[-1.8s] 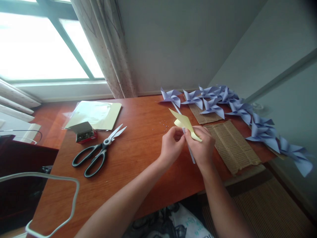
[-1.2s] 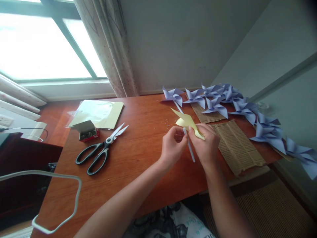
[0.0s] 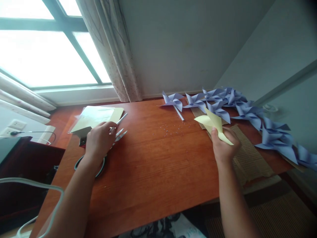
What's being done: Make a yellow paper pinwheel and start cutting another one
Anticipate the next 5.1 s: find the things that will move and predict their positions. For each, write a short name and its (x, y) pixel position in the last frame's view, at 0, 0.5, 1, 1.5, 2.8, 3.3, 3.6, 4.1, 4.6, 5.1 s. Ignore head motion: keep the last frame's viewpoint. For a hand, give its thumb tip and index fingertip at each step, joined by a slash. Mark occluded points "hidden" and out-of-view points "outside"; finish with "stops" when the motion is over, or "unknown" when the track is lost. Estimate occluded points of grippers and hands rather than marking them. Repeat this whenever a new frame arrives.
yellow paper pinwheel: (213, 123) (215, 125) (222, 121) (204, 131) (193, 130) (190, 131) (191, 133) (205, 139) (205, 128) (206, 120)
rolled purple paper stick: (119, 122) (108, 141) (102, 145) (96, 149) stops
left hand: (115, 129)/(116, 129) (101, 150)/(103, 148) (104, 145)/(104, 144) (206, 137)/(206, 137) (198, 132)/(195, 134) (195, 133)/(193, 132) (196, 134)/(194, 133) (209, 143)/(206, 142) (202, 128)/(200, 124) (202, 129)/(203, 123)
right hand: (215, 128)/(215, 130) (216, 129)/(215, 131) (224, 126)/(223, 129) (210, 136)/(207, 132) (197, 139)/(195, 133) (197, 145)/(193, 132) (201, 146)/(199, 135) (205, 142)/(207, 140) unknown

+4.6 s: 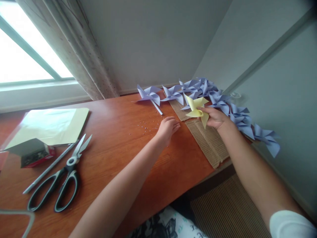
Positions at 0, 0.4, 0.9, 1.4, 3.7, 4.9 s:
yellow paper pinwheel: (182, 121) (182, 113) stops

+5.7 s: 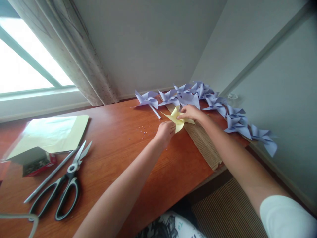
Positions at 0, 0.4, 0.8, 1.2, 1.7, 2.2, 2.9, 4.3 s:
small metal pin: hidden hidden (204, 120) (204, 120) (204, 120) (204, 119) (180, 126) hidden
left hand: (178, 123)/(175, 122) (168, 130)/(169, 127) (157, 137)/(159, 134) (155, 141)/(157, 136) (155, 141)/(157, 137) (155, 141)/(157, 137) (183, 124)/(186, 128) (164, 146)/(165, 144)
right hand: (178, 118)/(181, 116) (180, 118)/(183, 114) (198, 104)/(195, 104) (209, 110)/(207, 110) (204, 121)/(205, 121) (205, 120)/(204, 120) (182, 128)/(179, 129) (175, 190)/(174, 169)

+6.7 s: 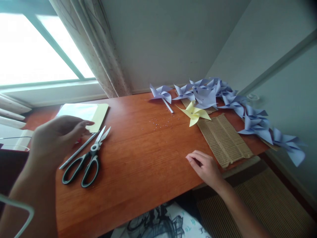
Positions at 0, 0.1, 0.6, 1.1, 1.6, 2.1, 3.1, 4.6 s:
purple pinwheel paper: (205, 97) (205, 97) (205, 97) (205, 97) (203, 96) (208, 91) (171, 130) (175, 134)
left hand: (98, 126)/(98, 124) (118, 128)/(116, 128) (181, 142)/(177, 143) (179, 136)/(178, 137) (178, 129)/(176, 128) (176, 127)/(173, 129) (179, 134)/(178, 132) (176, 133)/(174, 131)
right hand: (189, 158)/(187, 161) (188, 157)/(185, 159) (182, 145)/(178, 142) (199, 128)/(196, 125) (209, 107)/(204, 106) (219, 100)/(216, 98) (185, 146)/(177, 145) (193, 124)/(194, 119)

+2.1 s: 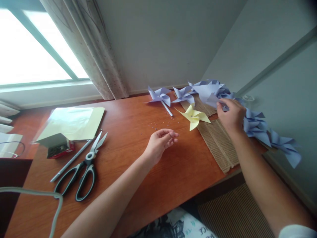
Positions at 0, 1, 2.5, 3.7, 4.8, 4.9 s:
purple pinwheel paper: (209, 95) (173, 138) (176, 140) (175, 141) stops
left hand: (177, 133)/(174, 134) (181, 141)/(180, 137) (177, 139)/(175, 136) (178, 139)/(177, 137) (176, 138)/(174, 134) (175, 137)/(173, 133)
right hand: (219, 104)/(216, 101) (187, 152)/(178, 152) (194, 129)/(195, 124) (185, 144)/(179, 143) (193, 145)/(183, 145) (196, 147)/(185, 149)

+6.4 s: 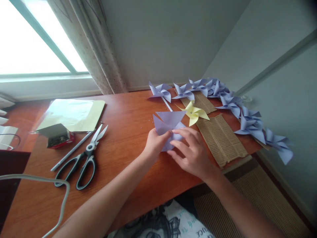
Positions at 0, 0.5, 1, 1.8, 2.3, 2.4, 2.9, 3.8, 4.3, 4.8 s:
purple pinwheel paper: (170, 128) (168, 127) (170, 129) (170, 130) (170, 131) (169, 131) (168, 131) (165, 129) stops
right hand: (172, 149)/(170, 144) (173, 144)/(170, 144) (178, 133)/(175, 134) (179, 131)/(176, 131) (179, 133)/(174, 131) (180, 133)/(174, 131) (178, 132)/(174, 129) (176, 133)/(172, 132) stops

